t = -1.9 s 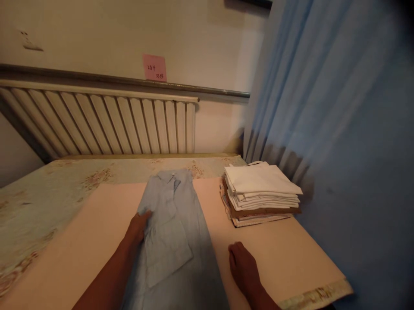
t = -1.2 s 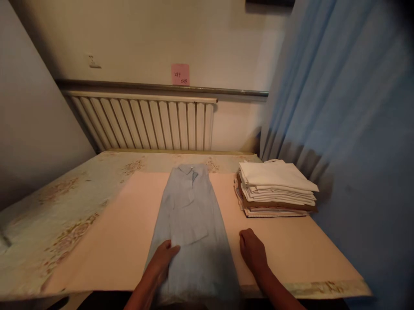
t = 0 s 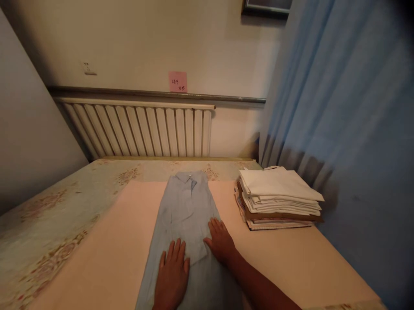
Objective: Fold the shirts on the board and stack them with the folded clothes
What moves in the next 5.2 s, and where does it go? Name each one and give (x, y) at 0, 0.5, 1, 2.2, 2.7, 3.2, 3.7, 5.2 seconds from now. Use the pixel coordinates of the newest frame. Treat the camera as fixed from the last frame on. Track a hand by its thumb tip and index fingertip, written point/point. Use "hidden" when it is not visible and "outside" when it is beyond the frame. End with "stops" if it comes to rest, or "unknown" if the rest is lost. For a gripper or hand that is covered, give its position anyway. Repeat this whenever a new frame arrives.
right hand: (204, 239)/(208, 223) (203, 213)/(208, 201) (199, 202)/(204, 193) (216, 241)/(216, 229) (222, 256)/(221, 242) (221, 257)/(221, 243) (221, 257)/(221, 243) (230, 272)/(226, 255)

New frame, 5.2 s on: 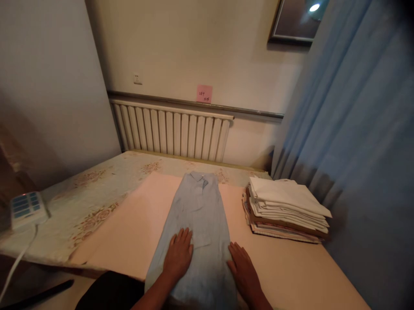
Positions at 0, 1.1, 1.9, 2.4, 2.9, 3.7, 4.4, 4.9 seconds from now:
light blue shirt: (197, 232) (196, 238) (196, 256) (199, 224) (200, 222) (203, 239) stops
left hand: (190, 245)/(192, 232) (149, 274)/(144, 274) (144, 302)/(144, 308) (168, 214)/(170, 219) (165, 237)/(164, 237) (159, 277)/(162, 261) (199, 238)/(197, 225) (187, 231)/(183, 220)
right hand: (229, 261)/(228, 247) (242, 293)/(232, 270) (253, 304)/(241, 293) (233, 221)/(232, 228) unknown

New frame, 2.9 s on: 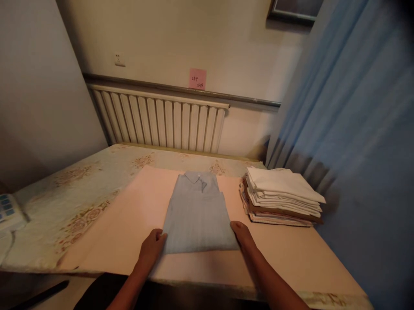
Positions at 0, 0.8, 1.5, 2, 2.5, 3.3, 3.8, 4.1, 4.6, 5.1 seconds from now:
light blue shirt: (199, 215) (203, 232) stops
left hand: (164, 233)/(162, 233) (160, 273)/(161, 257) (198, 231)/(195, 218) (186, 225)/(181, 214) (181, 237)/(180, 224) (179, 234)/(178, 222) stops

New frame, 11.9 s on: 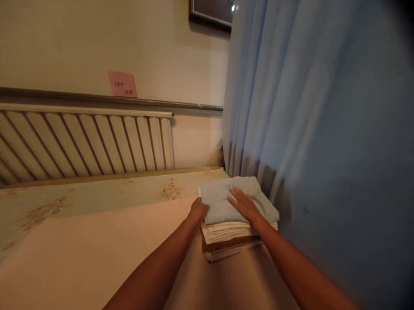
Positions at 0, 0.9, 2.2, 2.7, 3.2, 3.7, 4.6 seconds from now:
left hand: (212, 205)/(208, 200) outside/(112, 305) outside outside outside outside outside

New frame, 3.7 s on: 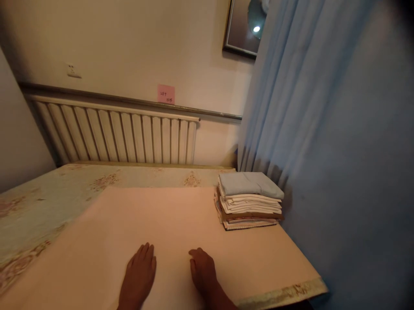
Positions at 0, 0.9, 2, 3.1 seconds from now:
left hand: (153, 259)/(153, 246) (152, 259)/(153, 247) (151, 248)/(152, 228) (152, 247)/(154, 232)
right hand: (195, 260)/(189, 254) (195, 261)/(189, 254) (196, 239)/(194, 221) (195, 236)/(192, 223)

